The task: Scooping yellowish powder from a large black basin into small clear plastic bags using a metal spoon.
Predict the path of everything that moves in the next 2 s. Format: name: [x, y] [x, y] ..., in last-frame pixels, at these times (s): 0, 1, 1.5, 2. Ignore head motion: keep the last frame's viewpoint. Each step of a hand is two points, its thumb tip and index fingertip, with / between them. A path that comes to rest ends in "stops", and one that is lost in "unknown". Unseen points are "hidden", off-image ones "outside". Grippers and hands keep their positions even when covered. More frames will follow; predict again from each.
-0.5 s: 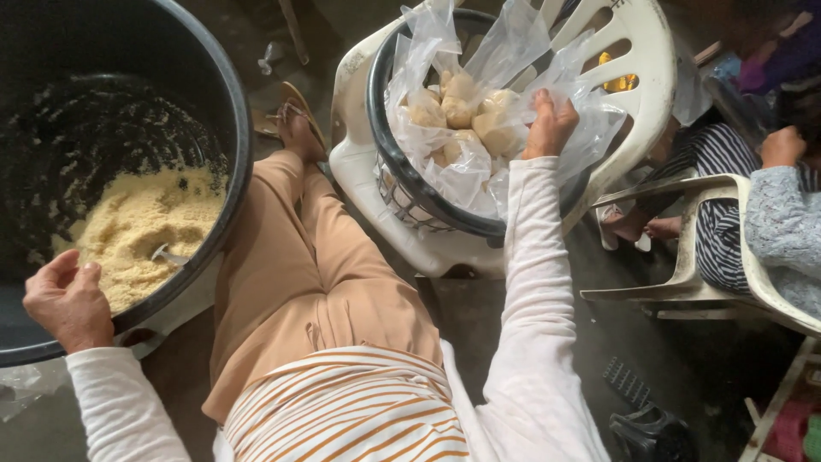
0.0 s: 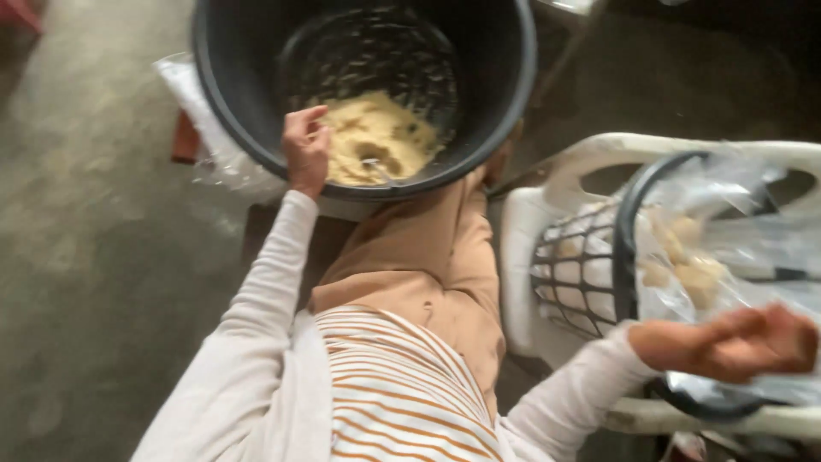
left hand: [322, 132]/[321, 112] [263, 173]/[237, 155] [244, 154]/[230, 144] [227, 141]/[227, 133]
right hand: [736, 307]/[763, 298] [382, 161]/[399, 162] [389, 158]/[403, 161] [389, 158]/[403, 162]

